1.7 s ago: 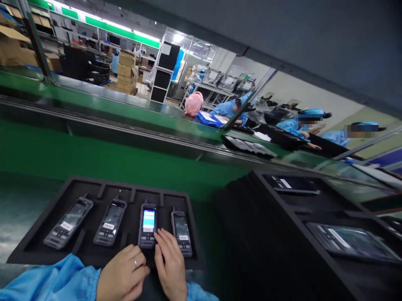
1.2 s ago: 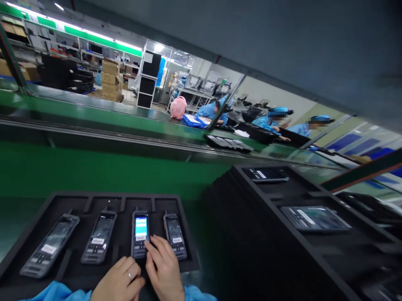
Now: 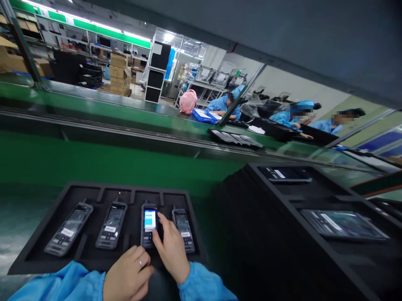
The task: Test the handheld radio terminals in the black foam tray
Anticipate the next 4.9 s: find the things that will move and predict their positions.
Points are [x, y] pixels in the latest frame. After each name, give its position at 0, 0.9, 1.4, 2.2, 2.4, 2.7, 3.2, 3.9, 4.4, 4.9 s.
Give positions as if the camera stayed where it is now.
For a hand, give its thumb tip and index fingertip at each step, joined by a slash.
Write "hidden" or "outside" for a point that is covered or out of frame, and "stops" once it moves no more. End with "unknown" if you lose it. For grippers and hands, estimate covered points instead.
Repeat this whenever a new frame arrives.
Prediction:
black handheld radio terminal: [70, 228] [70, 228] [70, 228] [70, 228] [61, 225] [52, 221] [114, 266] [125, 271] [127, 273] [130, 273]
right hand: [159, 230]/[156, 214] [153, 227]/[153, 212] [159, 231]/[151, 221] [161, 225]/[155, 212] [160, 223]/[154, 211] [158, 223]/[153, 213] [117, 280]/[113, 273] outside/[130, 262] outside/[136, 257] outside/[136, 258]

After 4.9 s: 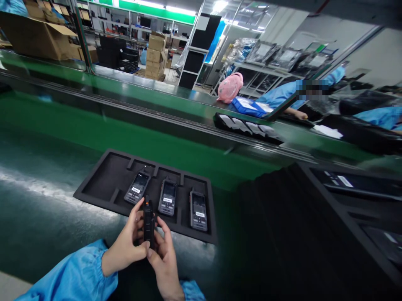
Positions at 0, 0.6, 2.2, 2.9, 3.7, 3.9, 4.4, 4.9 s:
left hand: [147, 241]/[140, 200] [142, 234]/[140, 195] [142, 236]/[141, 195] [139, 240]/[144, 199] [141, 233]/[144, 199] [143, 234]/[145, 198] [146, 241]/[145, 201] [148, 246]/[150, 203]
right hand: [144, 247]/[154, 218] [145, 247]/[154, 216] [141, 257]/[152, 215] [136, 254]/[151, 216] [142, 250]/[149, 216] [142, 251]/[150, 217] [141, 252]/[151, 218] [142, 255]/[149, 219]

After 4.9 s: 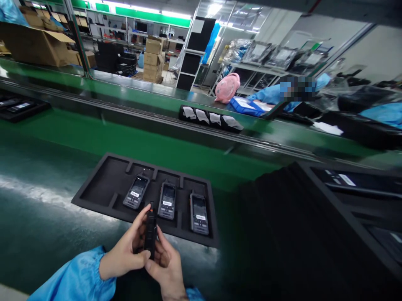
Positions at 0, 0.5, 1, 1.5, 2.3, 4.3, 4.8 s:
left hand: [147, 252]/[150, 207] [149, 251]/[149, 205] [145, 237]/[143, 200] [146, 249]/[146, 203] [143, 247]/[144, 202] [147, 268]/[145, 202] [149, 266]/[145, 205]

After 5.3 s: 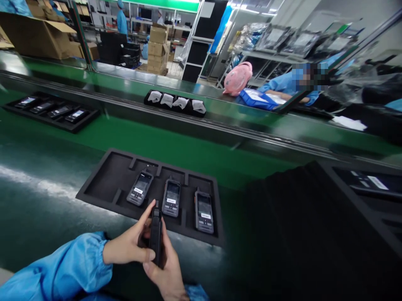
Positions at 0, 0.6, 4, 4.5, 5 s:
black handheld radio terminal: [156, 236] [156, 233] [113, 181] stops
black handheld radio terminal: [140, 188] [140, 188] [140, 188] [140, 195] [146, 229]
left hand: [151, 260]/[152, 200] [151, 243]/[154, 200] [116, 179]/[120, 170] [152, 191]/[151, 174] [155, 223]/[151, 197]

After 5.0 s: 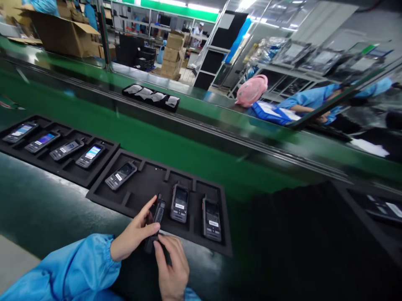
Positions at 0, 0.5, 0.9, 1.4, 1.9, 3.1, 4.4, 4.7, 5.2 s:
black handheld radio terminal: [155, 224] [152, 223] [152, 223] [154, 223] [155, 227] hidden [143, 184] stops
black handheld radio terminal: [180, 203] [180, 203] [180, 203] [180, 203] [180, 203] [180, 203] [158, 233] [157, 233] [153, 228]
left hand: [159, 221]/[155, 196] [151, 218]/[148, 196] [148, 226]/[143, 193] [152, 235]/[147, 196] [152, 244]/[151, 202] unknown
right hand: [160, 240]/[155, 238] [152, 244]/[160, 220] [149, 248]/[160, 220] [148, 247]/[158, 220] [148, 249]/[156, 222] [162, 239]/[164, 221] [155, 248]/[158, 242] [161, 247]/[155, 247] [153, 250]/[161, 224]

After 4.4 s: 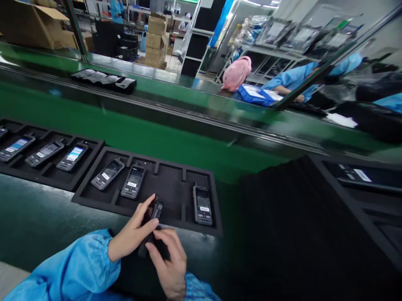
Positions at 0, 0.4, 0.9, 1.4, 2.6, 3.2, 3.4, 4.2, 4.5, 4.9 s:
black handheld radio terminal: [151, 226] [149, 226] [145, 222] [151, 221] [156, 222] [157, 221] [157, 220] [155, 221] [148, 217] [146, 217]
left hand: [155, 216]/[153, 195] [154, 215]/[151, 196] [146, 210]/[141, 191] unknown
right hand: [150, 240]/[151, 234] [155, 239]/[148, 240] [147, 243]/[154, 216] [147, 247]/[154, 214] [148, 248]/[155, 212] [152, 244]/[160, 213] [153, 242]/[161, 213] [147, 250]/[159, 213] [147, 243]/[153, 230] [148, 236]/[151, 238]

